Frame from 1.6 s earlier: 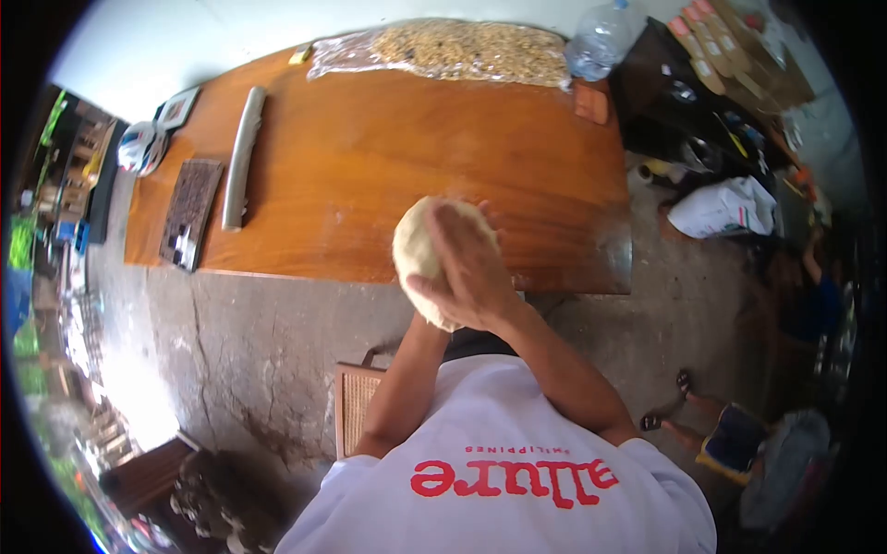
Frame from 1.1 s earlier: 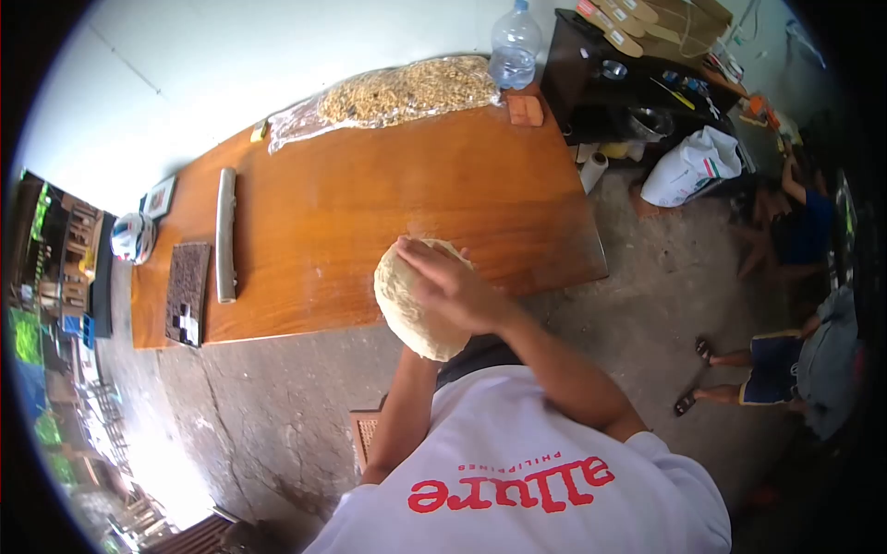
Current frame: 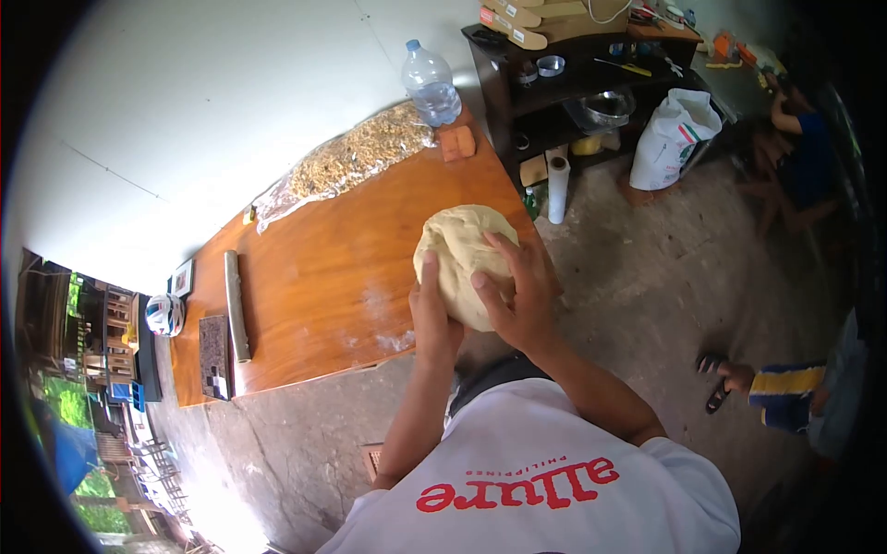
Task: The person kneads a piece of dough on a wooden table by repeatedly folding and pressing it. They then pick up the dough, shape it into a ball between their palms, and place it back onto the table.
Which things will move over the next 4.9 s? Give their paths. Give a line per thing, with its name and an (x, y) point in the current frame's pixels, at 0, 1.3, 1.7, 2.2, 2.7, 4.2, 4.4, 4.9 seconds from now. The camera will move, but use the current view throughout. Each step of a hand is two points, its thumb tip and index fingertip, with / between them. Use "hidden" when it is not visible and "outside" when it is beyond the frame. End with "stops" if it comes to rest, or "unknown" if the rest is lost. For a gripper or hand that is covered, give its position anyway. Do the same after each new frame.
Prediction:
pale ball of dough: (467, 266) (480, 305) (486, 317) (448, 337) (427, 303) (178, 363) (329, 283) (369, 265)
left hand: (428, 258)/(448, 244) (397, 290)/(457, 247) (462, 288)/(499, 265) (418, 333)/(443, 310) (413, 290)/(422, 267) (289, 303)/(290, 273) (317, 361)/(322, 360) (330, 364)/(335, 364)
right hand: (481, 279)/(495, 234) (529, 281)/(500, 267) (498, 295)/(508, 282) (727, 210)/(718, 175) (467, 288)/(458, 262) unknown

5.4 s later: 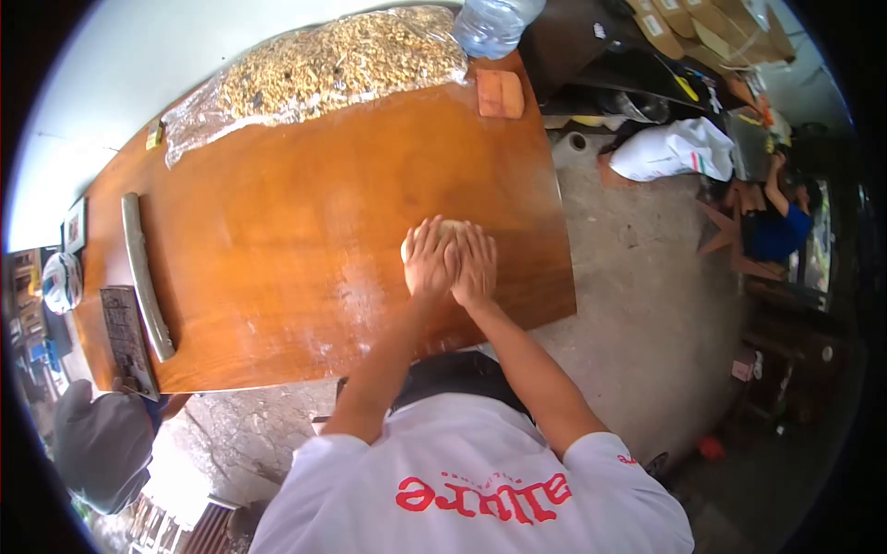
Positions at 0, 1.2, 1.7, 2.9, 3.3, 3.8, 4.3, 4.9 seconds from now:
pale ball of dough: (446, 249) (426, 323) (426, 290) (442, 313) (440, 318) (442, 227) (464, 251) (471, 301)
left hand: (457, 247)/(451, 218) (416, 264)/(409, 247) (432, 280)/(419, 255) (399, 270)/(392, 262) (439, 288)/(439, 271) (430, 225)/(419, 204) (449, 243)/(417, 249) (454, 258)/(451, 245)
right hand: (456, 251)/(464, 228) (431, 290)/(440, 278) (429, 280)/(433, 255) (434, 305)/(432, 280) (451, 274)/(450, 262) (437, 200)/(439, 183) (472, 193)/(470, 184) (435, 318)/(435, 307)

